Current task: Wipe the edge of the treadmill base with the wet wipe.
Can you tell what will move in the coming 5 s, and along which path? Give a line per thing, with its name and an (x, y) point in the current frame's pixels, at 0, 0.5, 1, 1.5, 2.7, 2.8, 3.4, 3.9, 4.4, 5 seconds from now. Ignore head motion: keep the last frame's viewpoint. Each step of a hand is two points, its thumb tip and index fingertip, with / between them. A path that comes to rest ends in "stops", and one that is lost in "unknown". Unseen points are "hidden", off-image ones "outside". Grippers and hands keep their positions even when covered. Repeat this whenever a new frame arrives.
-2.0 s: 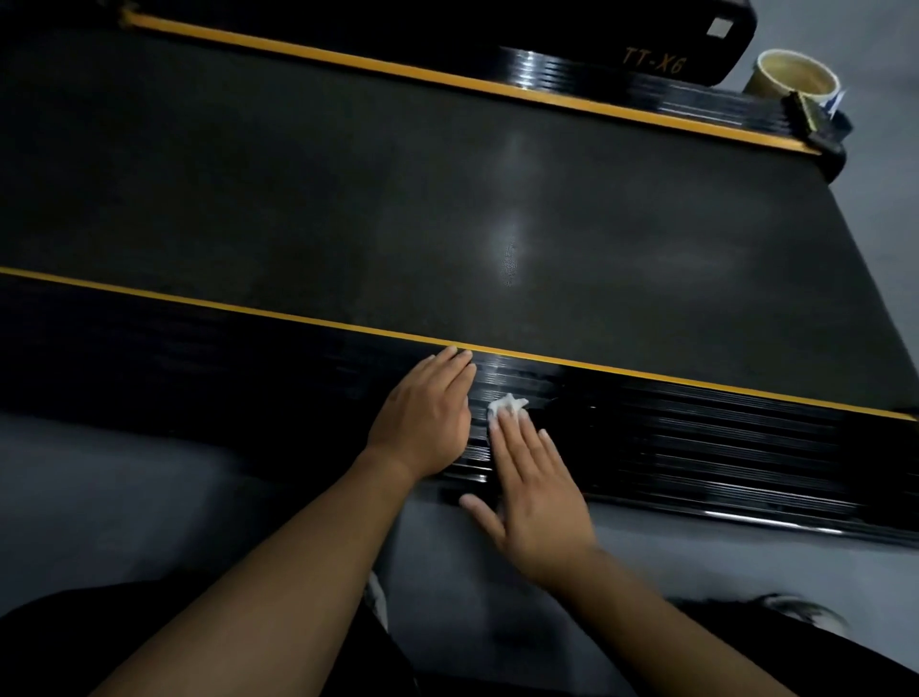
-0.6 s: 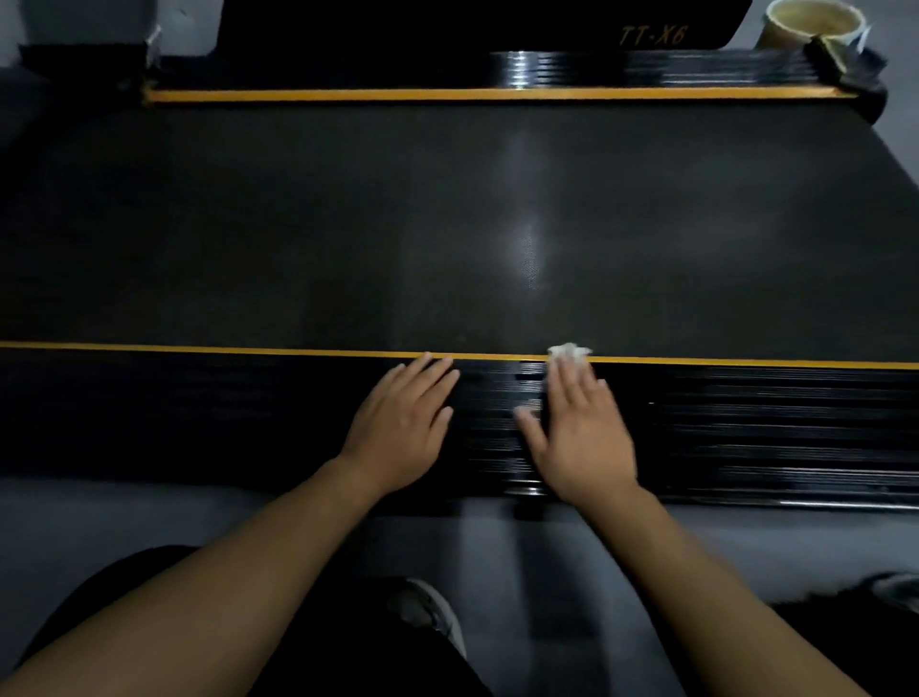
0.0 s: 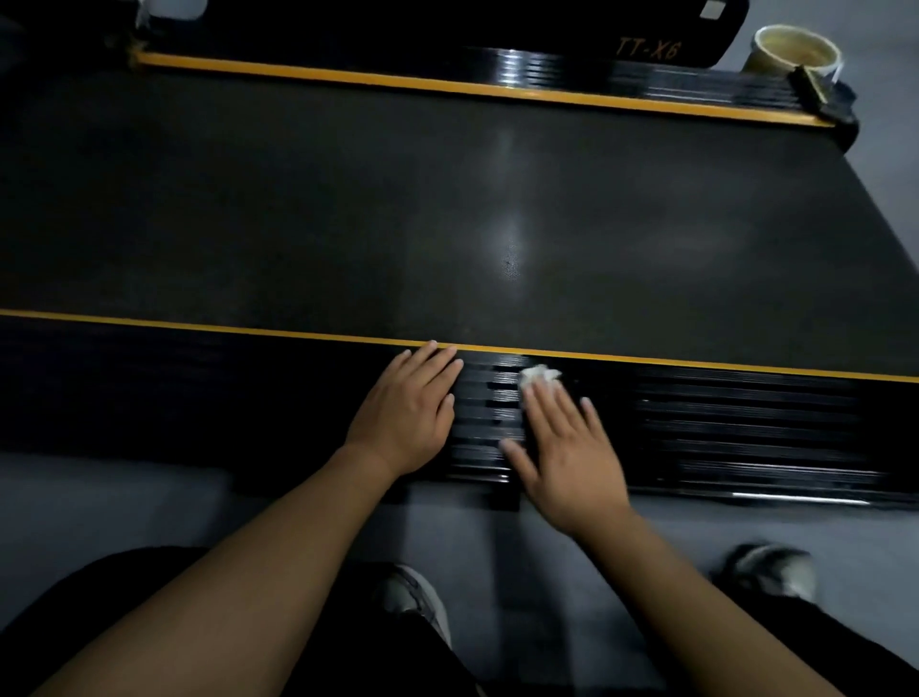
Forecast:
crumpled white wet wipe: (538, 377) (549, 393) (489, 436) (505, 431) (491, 349) (492, 348) (477, 345) (431, 391) (428, 422) (434, 445)
left hand: (447, 394)/(453, 361) (447, 392)/(452, 359) (448, 391)/(452, 360) (446, 395)/(450, 362) (405, 399)/(417, 364) (403, 400)/(416, 363) (403, 400)/(415, 364) (399, 399)/(414, 365) (399, 401)/(414, 368) (372, 398)/(380, 362)
right hand: (513, 436)/(544, 385) (503, 452)/(541, 405) (472, 509)/(490, 450) (486, 497)/(500, 442) (459, 394)/(490, 354) (436, 395)/(475, 356) (450, 389)/(481, 350) (395, 456)/(428, 404) (415, 490)/(437, 436) (393, 561)/(411, 470)

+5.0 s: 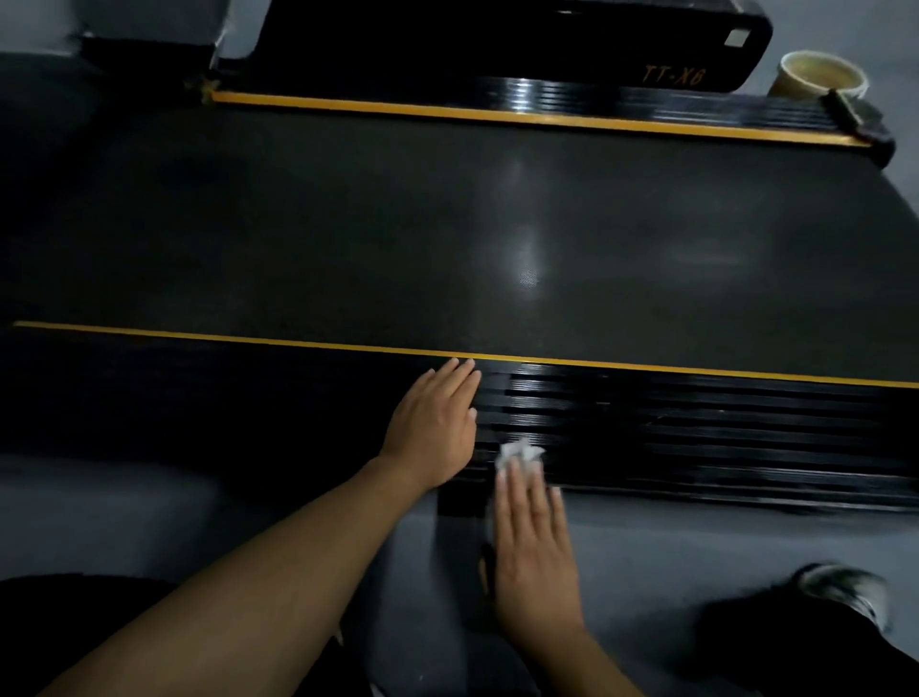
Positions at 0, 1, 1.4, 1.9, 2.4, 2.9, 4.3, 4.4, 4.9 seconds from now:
crumpled white wet wipe: (518, 454) (524, 367) (519, 350) (438, 365) (463, 360) (403, 411) (413, 355) (394, 369) (409, 379)
left hand: (462, 409)/(463, 374) (412, 404)/(422, 372) (413, 404)/(422, 372) (410, 405)/(422, 373) (390, 396)/(399, 369) (366, 404)/(372, 373) (362, 399)/(370, 365) stops
right hand: (484, 567)/(500, 478) (469, 424)/(509, 377) (459, 404)/(498, 358) (419, 428)/(434, 378) (427, 422)/(452, 375) (370, 489)/(398, 427) (383, 417)/(411, 367) (387, 424)/(394, 391) (430, 387)/(425, 369)

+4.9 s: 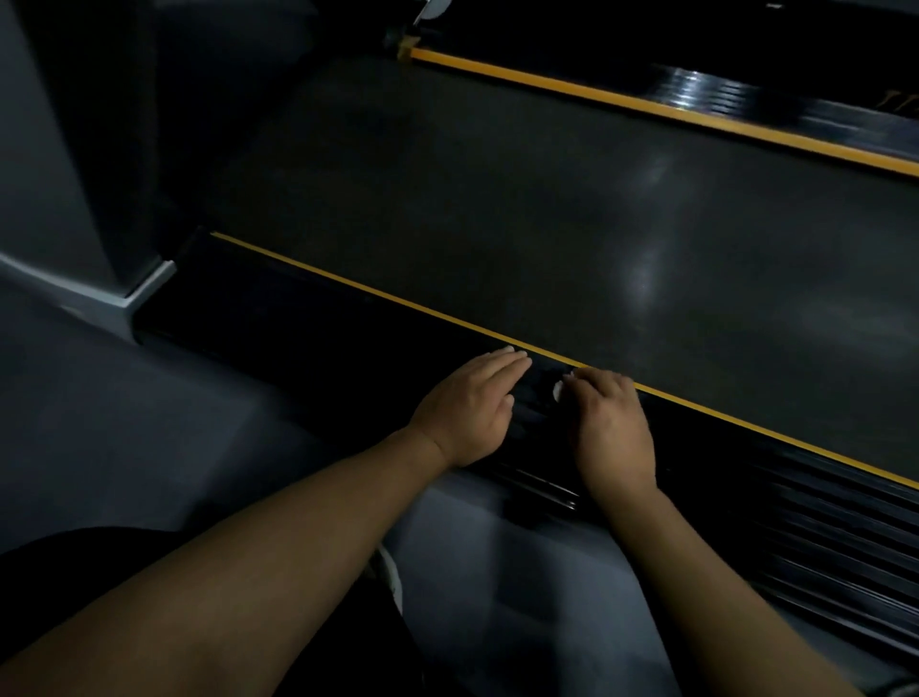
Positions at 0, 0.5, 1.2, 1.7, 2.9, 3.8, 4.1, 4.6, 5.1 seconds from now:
crumpled white wet wipe: (559, 389) (528, 394) (480, 402) (482, 429) (504, 351) (456, 335) hidden hidden hidden
left hand: (508, 395)/(520, 359) (463, 378)/(472, 344) (458, 379)/(469, 345) (455, 379)/(470, 348) (413, 360)/(427, 333) (369, 340)/(384, 312) stops
right hand: (580, 405)/(578, 384) (471, 414)/(513, 360) (425, 476)/(470, 410) (470, 528)/(480, 448) (446, 418)/(497, 360) (411, 397)/(453, 349) (376, 395)/(424, 346) (402, 442)/(446, 387) (373, 468)/(407, 403)

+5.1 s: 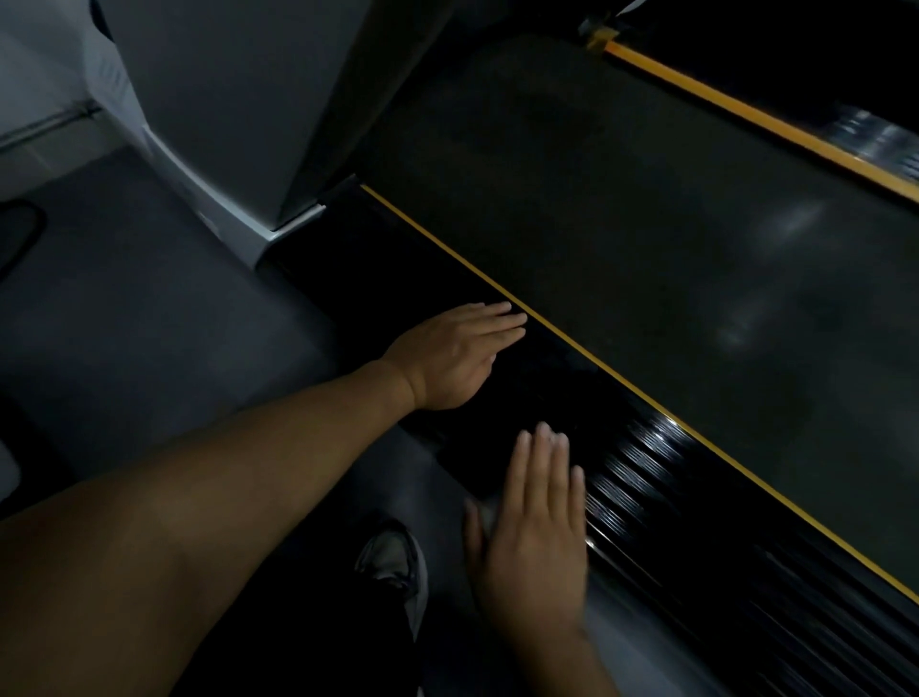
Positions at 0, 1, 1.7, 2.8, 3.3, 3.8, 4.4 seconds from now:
crumpled white wet wipe: hidden (536, 357) (561, 371) (525, 338) (469, 301) (439, 309) (440, 360)
left hand: (490, 350)/(513, 329) (497, 351)/(516, 323) (547, 433)/(551, 357) (419, 304)/(439, 268) (418, 303)/(438, 270) (418, 301)/(438, 271) (413, 297)/(436, 273)
right hand: (464, 493)/(519, 434) (543, 414)/(569, 358) (602, 461)/(634, 425) (453, 380)/(514, 336) (416, 350)/(479, 309) (396, 385)/(456, 331) (380, 433)/(431, 366)

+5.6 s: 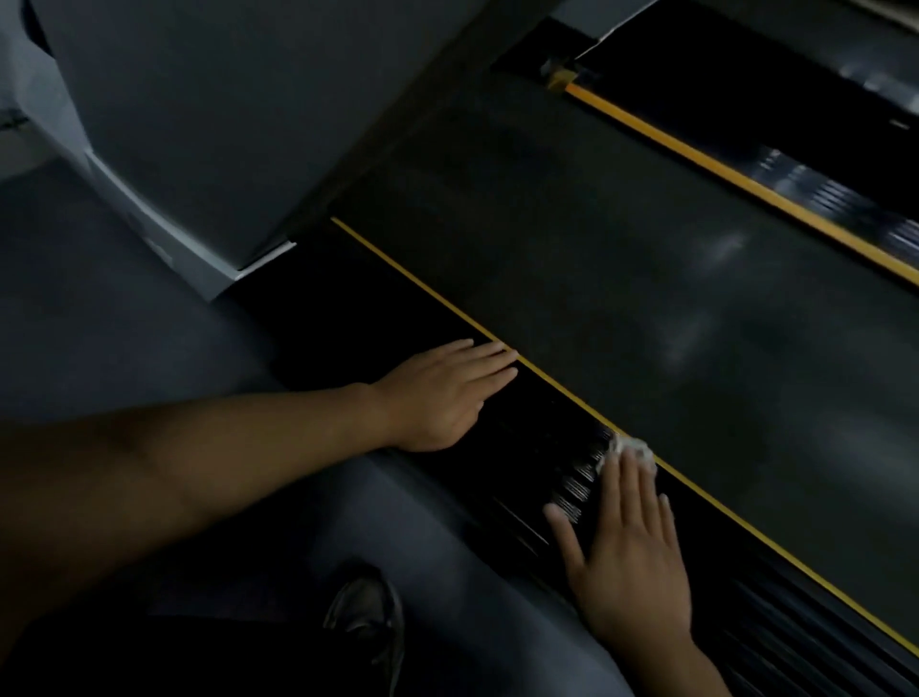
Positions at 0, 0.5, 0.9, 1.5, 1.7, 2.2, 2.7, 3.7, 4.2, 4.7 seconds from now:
crumpled white wet wipe: (629, 454) (605, 484) (530, 455) (596, 527) (603, 529) (745, 647) (732, 611) (717, 585) (727, 543) (819, 587)
left hand: (476, 397)/(505, 358) (483, 390)/(505, 365) (484, 389)/(506, 364) (505, 460)/(526, 414) (526, 472)/(541, 423) (582, 484)/(597, 438) stops
right hand: (546, 500)/(612, 452) (521, 547)/(600, 488) (466, 547)/(524, 469) (531, 638)/(595, 545) (523, 624)/(594, 541) outside/(709, 641) outside/(726, 619) (626, 679)/(708, 592) (640, 599)/(702, 534) (732, 621)/(783, 574)

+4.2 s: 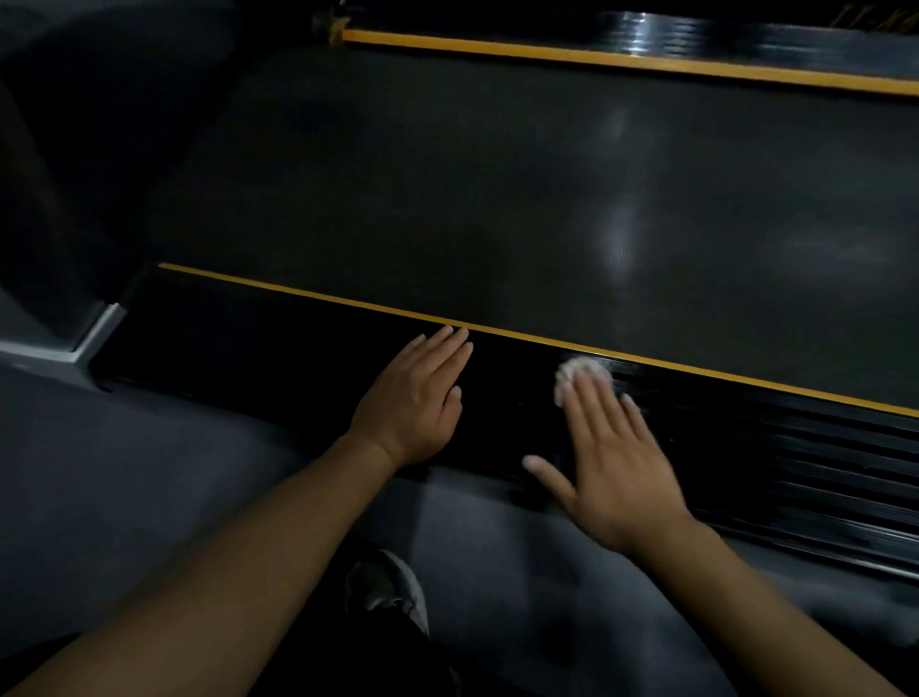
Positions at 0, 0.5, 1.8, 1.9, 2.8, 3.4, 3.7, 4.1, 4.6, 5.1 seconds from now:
crumpled white wet wipe: (582, 375) (668, 373) (634, 421) (618, 424) (648, 451) (634, 448) (779, 480) (866, 510) (885, 500) (899, 484)
left hand: (455, 385)/(463, 344) (456, 387)/(463, 342) (580, 410)/(586, 373) (580, 411)/(586, 375) (580, 411)/(588, 376) (593, 422)/(599, 382) (658, 451)/(667, 399) (708, 463)/(705, 415) (714, 462)/(714, 412) (716, 460)/(718, 411)
right hand: (525, 454)/(569, 379) (606, 434)/(650, 378) (585, 499)/(619, 428) (583, 528)/(612, 435) (609, 553)/(633, 466) (636, 542)/(638, 462) (762, 559)/(774, 490) (843, 604)/(869, 522) (824, 554)/(865, 501) (832, 530)/(869, 482)

